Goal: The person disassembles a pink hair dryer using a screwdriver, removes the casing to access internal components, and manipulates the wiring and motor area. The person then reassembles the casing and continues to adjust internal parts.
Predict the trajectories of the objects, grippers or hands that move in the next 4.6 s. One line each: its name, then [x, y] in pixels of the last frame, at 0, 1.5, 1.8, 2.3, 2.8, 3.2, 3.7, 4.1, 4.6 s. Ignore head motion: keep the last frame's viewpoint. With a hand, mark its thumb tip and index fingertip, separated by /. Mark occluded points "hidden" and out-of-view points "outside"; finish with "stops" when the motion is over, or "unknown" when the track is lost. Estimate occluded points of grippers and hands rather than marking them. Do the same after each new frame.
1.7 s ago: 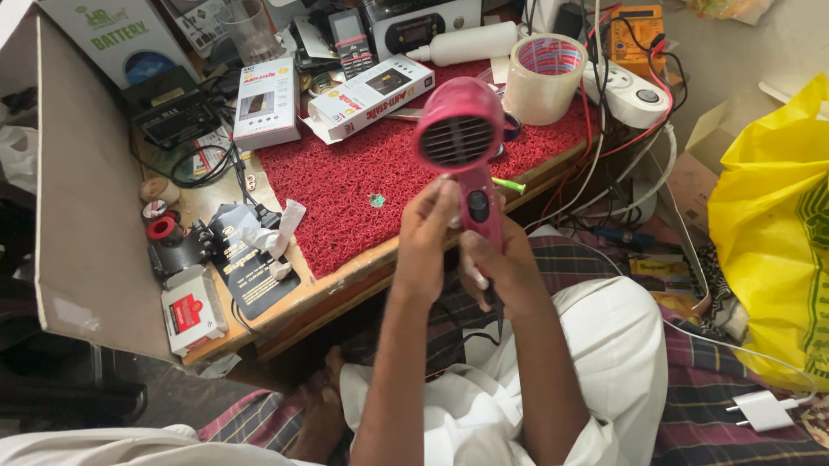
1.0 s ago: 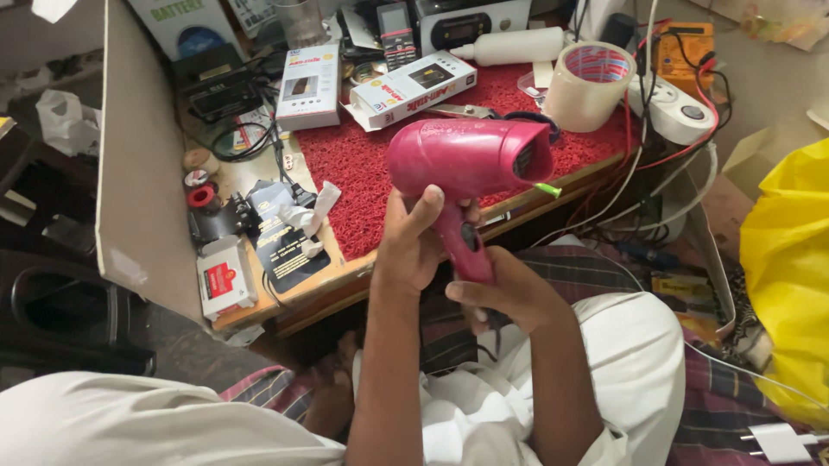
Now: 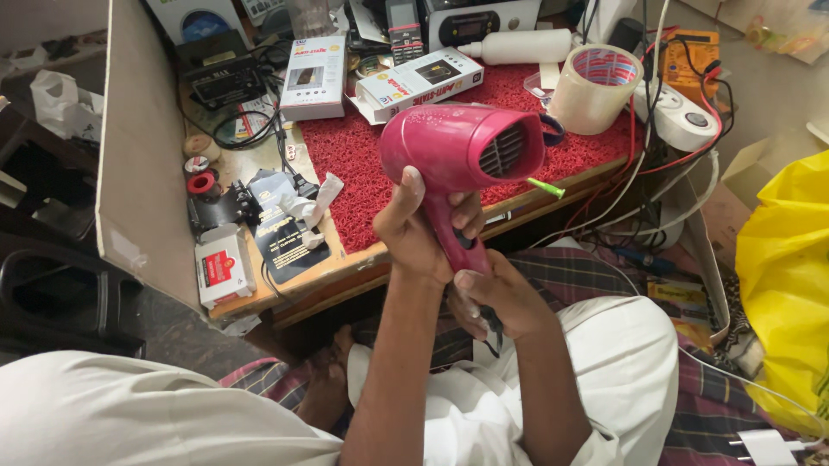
pink hair dryer: [443, 162] [449, 151] [485, 163] [574, 180] [601, 176] [606, 185] [612, 187] [627, 202] [693, 222]
small black switch cover: [464, 237] hidden hidden [534, 230] [544, 225] hidden hidden hidden hidden
left hand: [406, 169]/[454, 158] [507, 216]/[493, 216] [529, 230]/[528, 219] [547, 235]/[534, 206] [537, 249]/[525, 227] [543, 245]/[526, 234] [548, 236]/[525, 216] [544, 245]/[529, 221] [566, 266]/[563, 227]
right hand: [463, 277]/[468, 295] [539, 215]/[508, 219] [549, 214]/[521, 198] [553, 211]/[551, 187] [552, 224]/[543, 172] [551, 234]/[546, 171] [553, 237]/[549, 172] [564, 241]/[563, 168] [634, 244]/[637, 160]

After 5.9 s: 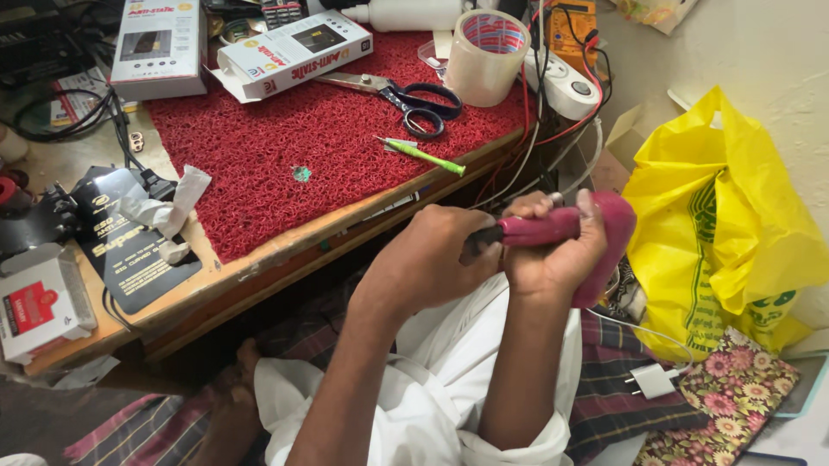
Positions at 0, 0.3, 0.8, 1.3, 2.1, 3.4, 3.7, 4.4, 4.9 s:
pink hair dryer: [598, 230] [618, 219] [461, 200] [388, 201] [446, 219] [381, 174] [274, 132] [243, 141] [260, 144]
small black switch cover: hidden hidden hidden hidden hidden hidden hidden [297, 187] [352, 116]
left hand: [494, 255]/[481, 243] [492, 235]/[479, 231] [389, 183]/[390, 116] [323, 142]/[348, 150] [374, 159]/[407, 165] [309, 135]/[330, 151] [178, 128]/[228, 151] [143, 132]/[202, 152] [152, 131]/[189, 146]
right hand: [593, 195]/[563, 198] [587, 196]/[574, 176] [409, 240]/[432, 213] [393, 244]/[461, 151] [478, 232]/[504, 191] [471, 105]/[410, 118] [265, 31]/[289, 84] [308, 201]/[289, 171] [362, 137]/[367, 116]

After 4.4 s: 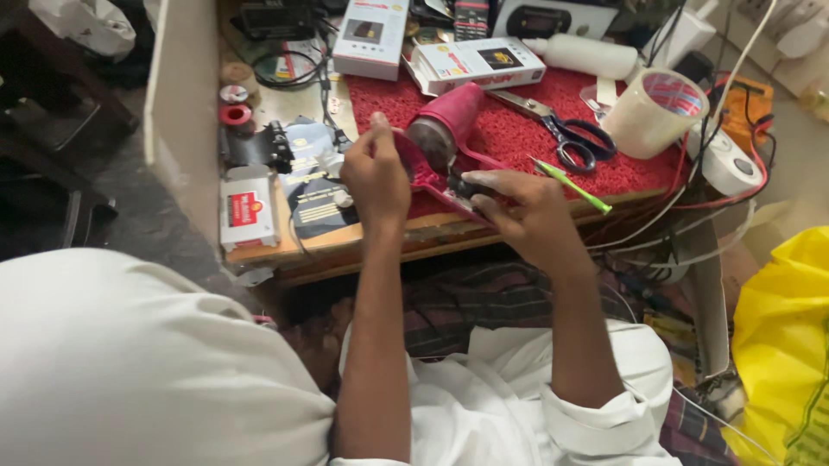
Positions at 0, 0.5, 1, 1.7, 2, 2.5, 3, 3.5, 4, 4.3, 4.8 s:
pink hair dryer: [438, 140] [448, 145] [456, 152] [457, 155] [452, 156] [453, 156] [462, 153] [466, 144] [464, 143] [462, 140] [472, 138]
small black switch cover: [469, 188] [532, 144] [540, 159] stops
left hand: [377, 112]/[400, 140] [383, 113]/[394, 132] [388, 116]/[401, 138] [390, 114]/[408, 121] [379, 115]/[404, 124] [380, 115]/[407, 135] [429, 115]/[370, 84] [451, 178]/[415, 127] [444, 171]/[419, 127] [441, 168]/[423, 132] [446, 167]/[447, 150]
right hand: [476, 201]/[470, 172] [534, 163]/[546, 147] [521, 179]/[521, 167] [473, 220]/[475, 198] [467, 221]/[472, 198] [466, 221]/[466, 208] [469, 213]/[480, 197] [466, 204]/[481, 195] [484, 221]/[487, 192] [488, 198]/[459, 188] [475, 201]/[450, 197]

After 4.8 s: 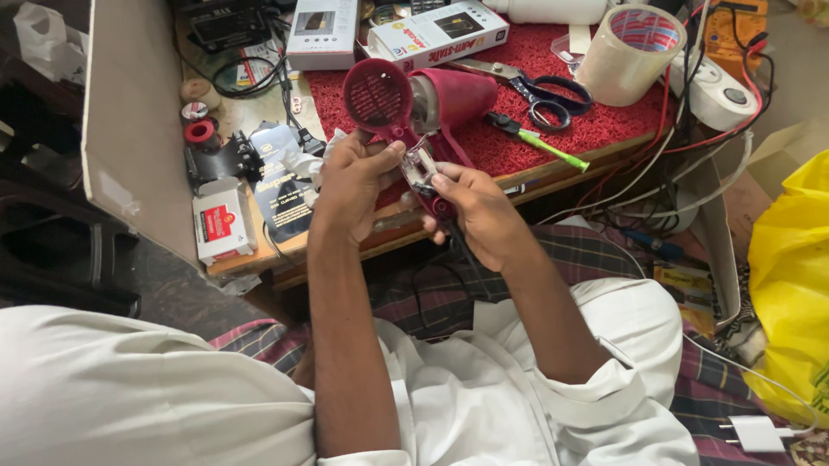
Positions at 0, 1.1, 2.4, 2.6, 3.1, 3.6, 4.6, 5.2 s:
pink hair dryer: [421, 110] [428, 102] [412, 100] [413, 101] [412, 99] [407, 92] [399, 101] [409, 108]
green screwdriver: [552, 149] [552, 149] [552, 149] [546, 146] [527, 163] [449, 152] [450, 162] [463, 179]
left hand: [401, 146]/[401, 126] [418, 135]/[408, 105] [394, 126]/[395, 112] [394, 126]/[396, 112] [397, 130]/[397, 114] [416, 118]/[344, 86] [315, 137]/[261, 116] [396, 159]/[397, 147]
right hand: [435, 175]/[411, 175] [433, 166]/[417, 161] [534, 137]/[539, 129] [537, 144]/[540, 128] [532, 162]/[529, 149] [448, 154]/[453, 130] [452, 164]/[452, 147] [455, 180]/[461, 170]

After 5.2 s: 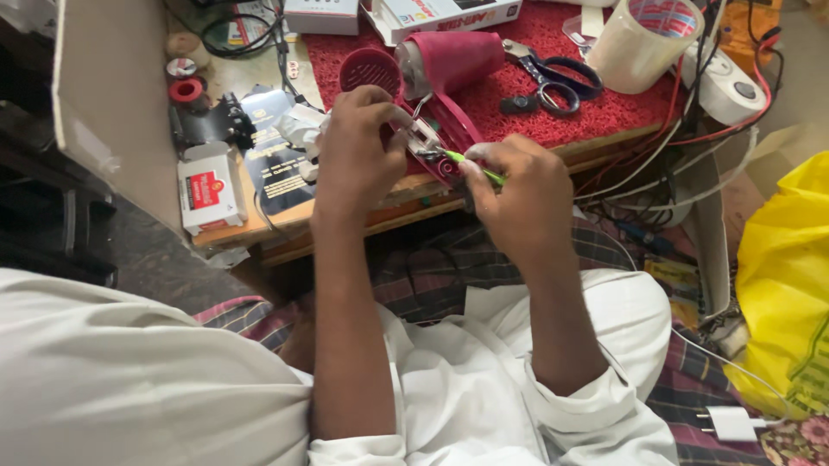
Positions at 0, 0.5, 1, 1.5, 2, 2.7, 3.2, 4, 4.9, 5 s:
green screwdriver: [473, 164] [485, 162] [485, 166] [491, 164] [493, 160] [495, 160] [492, 158] [498, 163] stops
left hand: [402, 139]/[404, 127] [418, 161]/[418, 128] [415, 160]/[417, 129] [418, 158]/[417, 127] [422, 156]/[418, 128] [424, 156]/[418, 128] [420, 155]/[414, 129] [420, 163]/[415, 132] stops
right hand: [464, 166]/[471, 155] [481, 164]/[481, 149] [476, 175]/[480, 154] [480, 170]/[483, 152] [483, 167]/[486, 151] [475, 172]/[486, 152] [475, 166]/[483, 150] [479, 174]/[487, 151] [489, 169]/[499, 154] [488, 168]/[496, 153]

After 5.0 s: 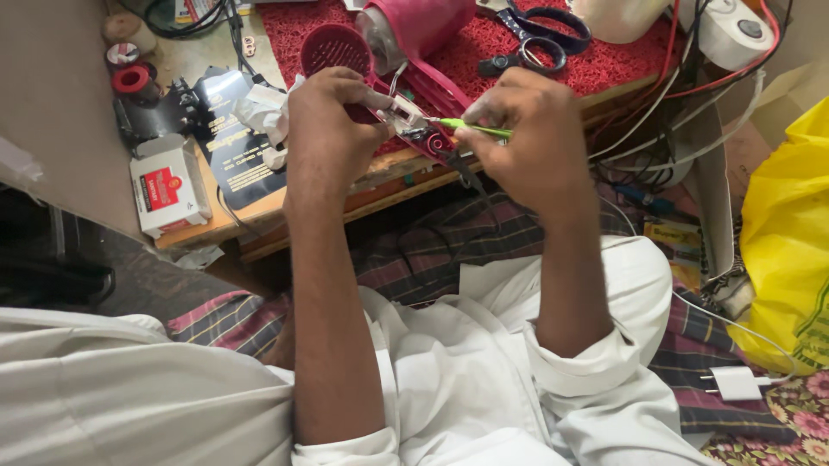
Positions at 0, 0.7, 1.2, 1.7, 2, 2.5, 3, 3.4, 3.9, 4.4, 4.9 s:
green screwdriver: [474, 128] [474, 130] [476, 132] [467, 134] [460, 112] [447, 124] [459, 130] [459, 134] [458, 136] [466, 123] [458, 133]
left hand: [391, 132]/[384, 96] [393, 132]/[386, 97] [391, 134]/[384, 99] [393, 132]/[386, 99] [395, 134]/[385, 92] [408, 144]/[400, 90] [410, 144]/[401, 91] [406, 138]/[397, 93] [405, 139]/[395, 96] [407, 149]/[398, 96] [410, 152]/[394, 96]
right hand: [462, 132]/[470, 115] [450, 133]/[461, 123] [451, 137]/[462, 121] [455, 135]/[464, 122] [480, 114]/[475, 96] [443, 125]/[442, 108] [443, 134]/[447, 109] [443, 135]/[446, 114] [445, 134]/[443, 115] [452, 124]/[457, 102] [446, 124]/[454, 101]

